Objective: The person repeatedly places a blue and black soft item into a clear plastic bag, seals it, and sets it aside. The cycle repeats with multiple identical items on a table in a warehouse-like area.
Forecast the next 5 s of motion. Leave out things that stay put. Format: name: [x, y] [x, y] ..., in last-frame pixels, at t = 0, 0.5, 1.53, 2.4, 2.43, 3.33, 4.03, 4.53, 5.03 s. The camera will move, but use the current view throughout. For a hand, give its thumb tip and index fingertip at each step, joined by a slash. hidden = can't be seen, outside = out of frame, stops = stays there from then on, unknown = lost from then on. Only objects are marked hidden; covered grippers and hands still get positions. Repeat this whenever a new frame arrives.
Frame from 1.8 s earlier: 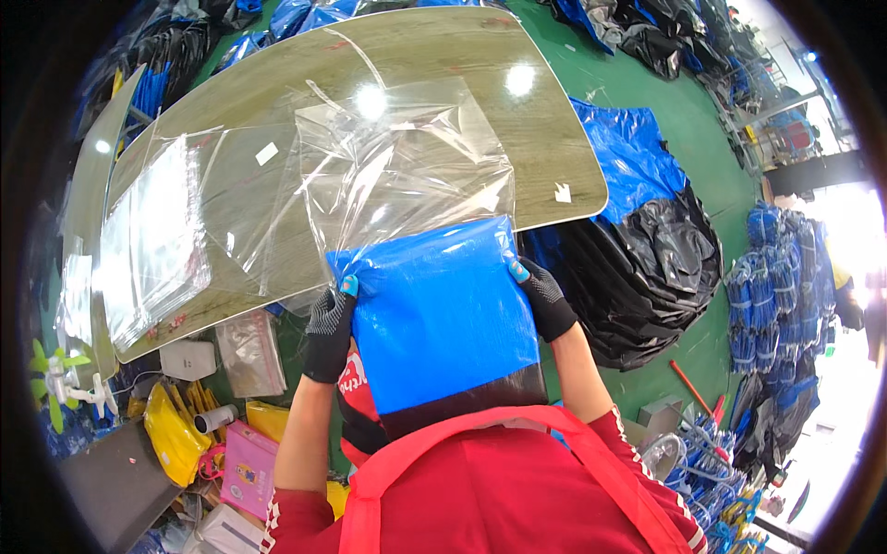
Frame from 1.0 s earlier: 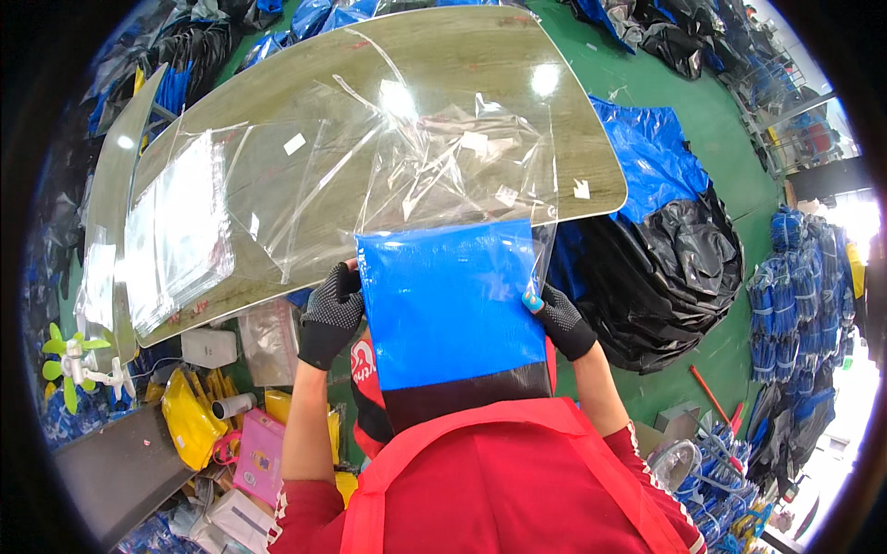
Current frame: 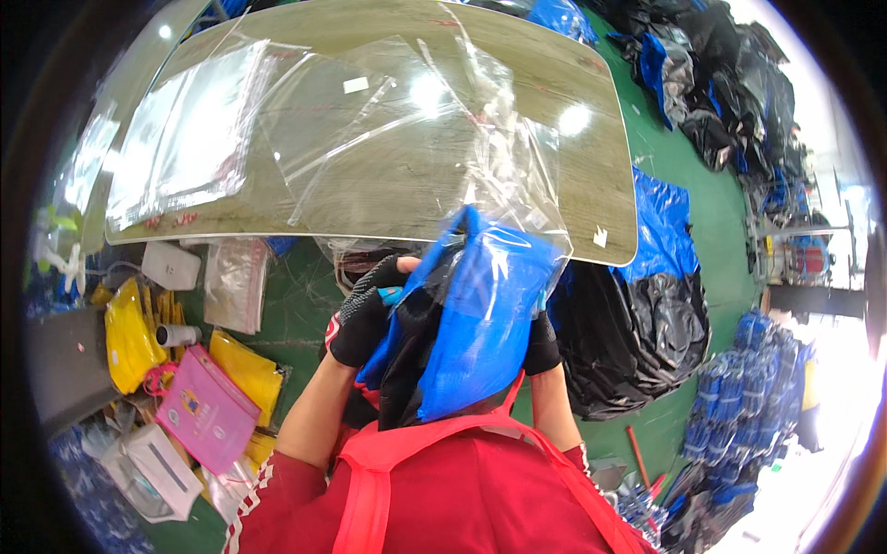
folded blue and black tarp bag: [457, 321] [469, 318] [439, 303] [437, 313] [431, 311] [433, 315] [421, 312] [427, 311] [432, 319]
clear plastic bag: [506, 194] [510, 182] [451, 219] [460, 228] [450, 227] [454, 232] [449, 216] [447, 250] [442, 276]
left hand: [401, 293]/[421, 257] [417, 308]/[412, 287] [368, 337]/[368, 307] [327, 309]/[346, 281] [324, 288]/[345, 271] [358, 330]/[356, 320] [336, 164]/[353, 168] [355, 341]/[345, 308] [371, 313]/[371, 277]
right hand: [536, 296]/[508, 286] [556, 300]/[553, 288] [487, 387]/[497, 336] [483, 402]/[486, 358] [483, 397]/[484, 355] [485, 382]/[484, 345] [484, 401]/[478, 362] [491, 373]/[484, 344] [500, 339]/[491, 315]

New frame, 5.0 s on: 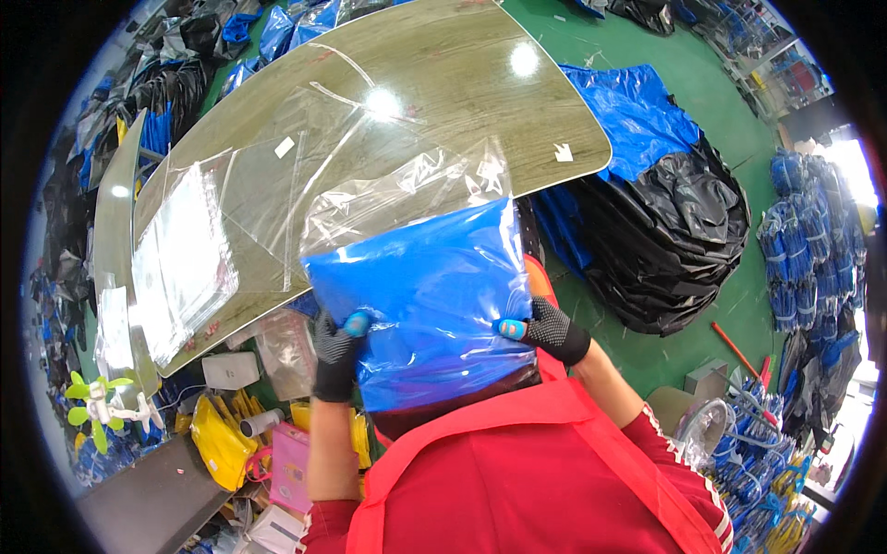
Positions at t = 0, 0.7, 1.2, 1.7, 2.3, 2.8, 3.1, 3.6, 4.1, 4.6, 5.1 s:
folded blue and black tarp bag: [432, 312] [440, 309] [440, 308] [444, 313] [433, 309] [413, 272] [409, 271] [422, 278] [420, 279] [360, 178] [420, 150]
clear plastic bag: [423, 270] [433, 285] [430, 274] [432, 287] [428, 295] [404, 255] [401, 254] [419, 265] [413, 260] [319, 160] [416, 174]
left hand: [374, 331]/[369, 300] [347, 327]/[347, 308] [344, 276]/[323, 248] [391, 343]/[364, 306] [330, 325]/[334, 294] [387, 360]/[371, 328] [387, 332]/[358, 303] [407, 325]/[355, 295] [410, 331]/[370, 307] [382, 304]/[370, 283] [336, 216]/[268, 135]
right hand: [501, 301]/[492, 281] [510, 285]/[497, 266] [504, 260]/[494, 243] [516, 279]/[504, 252] [509, 282]/[504, 267] [494, 327]/[498, 273] [467, 312]/[494, 279] [389, 297]/[362, 250] [456, 294]/[496, 231] [488, 252]/[503, 171] [523, 194]/[599, 47]

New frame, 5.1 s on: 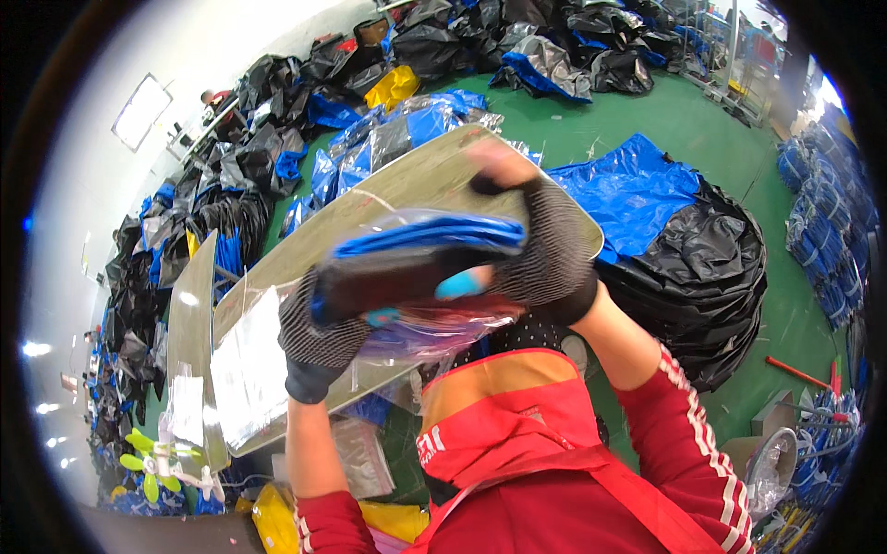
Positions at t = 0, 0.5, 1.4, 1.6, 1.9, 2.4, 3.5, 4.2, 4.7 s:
folded blue and black tarp bag: [416, 277] [401, 266] [420, 323] [464, 382] [459, 377] [440, 366] [451, 369] [456, 389] [368, 128]
clear plastic bag: [416, 291] [402, 273] [399, 267] [451, 349] [446, 350] [433, 346] [441, 348] [455, 376] [363, 131]
thin white adhesive backing strip: hidden hidden hidden [411, 253] [379, 269] [355, 280] [459, 197] stops
left hand: [379, 321]/[333, 272] [303, 288]/[312, 264] [258, 263]/[273, 261] [352, 279]/[351, 277] [356, 299]/[364, 297] [360, 300]/[372, 295] [328, 307]/[350, 300] [394, 368]/[377, 351] [305, 221]/[327, 211]
right hand: [468, 290]/[490, 187] [492, 210]/[491, 211] [501, 143]/[496, 149] [472, 220]/[477, 229] [417, 244]/[410, 239] [368, 277]/[360, 266] [480, 238]/[472, 246] [548, 280]/[543, 257] [621, 257]/[628, 258]

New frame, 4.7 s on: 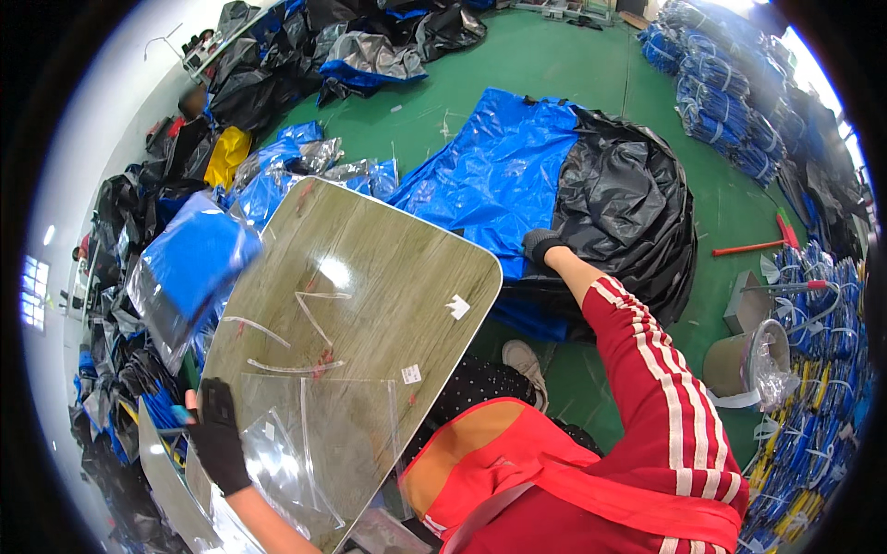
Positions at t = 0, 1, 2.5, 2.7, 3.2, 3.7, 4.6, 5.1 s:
blue and black tarp bag with strap: [561, 180] [341, 481] [323, 389] [334, 384] [349, 385] [356, 387] [307, 408] [344, 443]
left hand: [196, 410]/[208, 384] [187, 546]/[191, 512] [397, 407]/[364, 372] [387, 386]/[352, 355] [391, 354]/[348, 327] [231, 226]/[227, 208] [391, 400]/[365, 367] [317, 480]/[295, 470]
right hand: [523, 242]/[531, 236] [472, 485]/[463, 473] [263, 164]/[273, 141] [373, 205]/[388, 170] [452, 208]/[479, 203] [478, 232]/[488, 218] [199, 260]/[189, 249] [468, 381]/[432, 385]

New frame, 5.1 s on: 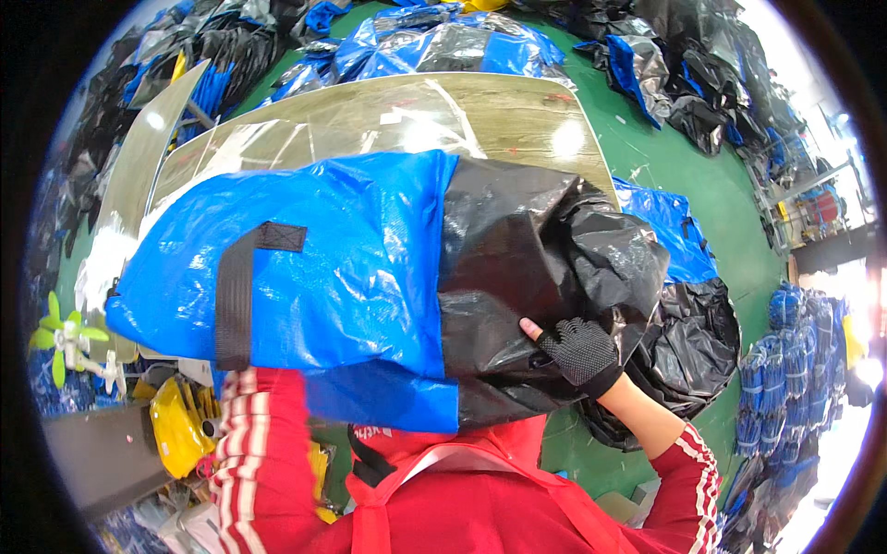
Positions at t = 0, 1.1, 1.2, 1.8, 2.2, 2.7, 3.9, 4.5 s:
blue and black tarp bag with strap: [409, 284] [450, 294] [462, 300] [484, 286] [498, 297] [498, 308] [418, 309] [449, 287]
left hand: [310, 281]/[298, 251] [401, 312]/[389, 276] [469, 295]/[473, 246] [482, 294]/[495, 256] [524, 280]/[527, 251] [547, 324]/[572, 291] [205, 384]/[206, 384] [429, 304]/[447, 259]
right hand: [551, 347]/[526, 322] [559, 292]/[581, 250] [584, 278]/[595, 247] [658, 254]/[654, 225] [643, 276]/[653, 264] [590, 380]/[594, 359] [563, 243]/[576, 236] [552, 242]/[573, 235]

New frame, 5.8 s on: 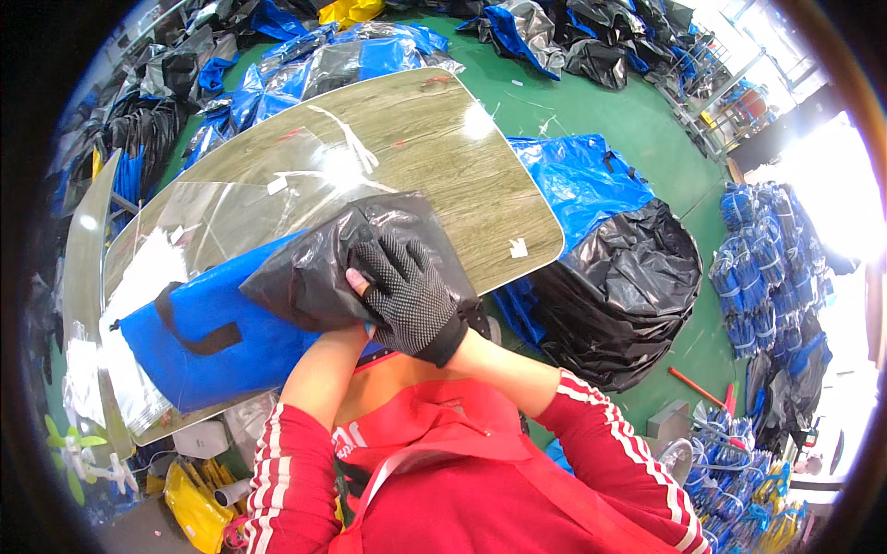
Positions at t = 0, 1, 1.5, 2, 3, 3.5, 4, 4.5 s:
blue and black tarp bag with strap: [305, 291] [300, 307] [302, 302] [367, 263] [388, 289] [476, 234] [492, 332] [392, 357]
second clear plastic bag: [284, 194] [284, 194] [284, 194] [284, 194] [284, 194] [284, 194] [307, 257] [291, 254]
left hand: [387, 253]/[392, 219] [243, 317]/[226, 275] [170, 343]/[178, 342] [409, 215]/[376, 189] [398, 219]/[413, 197] [397, 224]/[389, 234] [356, 309]/[343, 296] [317, 306]/[314, 301]
right hand: [384, 309]/[367, 255] [308, 296]/[304, 246] [263, 298]/[266, 260] [318, 351]/[304, 333] [445, 317]/[440, 283] [525, 282]/[518, 260] [561, 336]/[542, 316] [461, 371]/[449, 365]

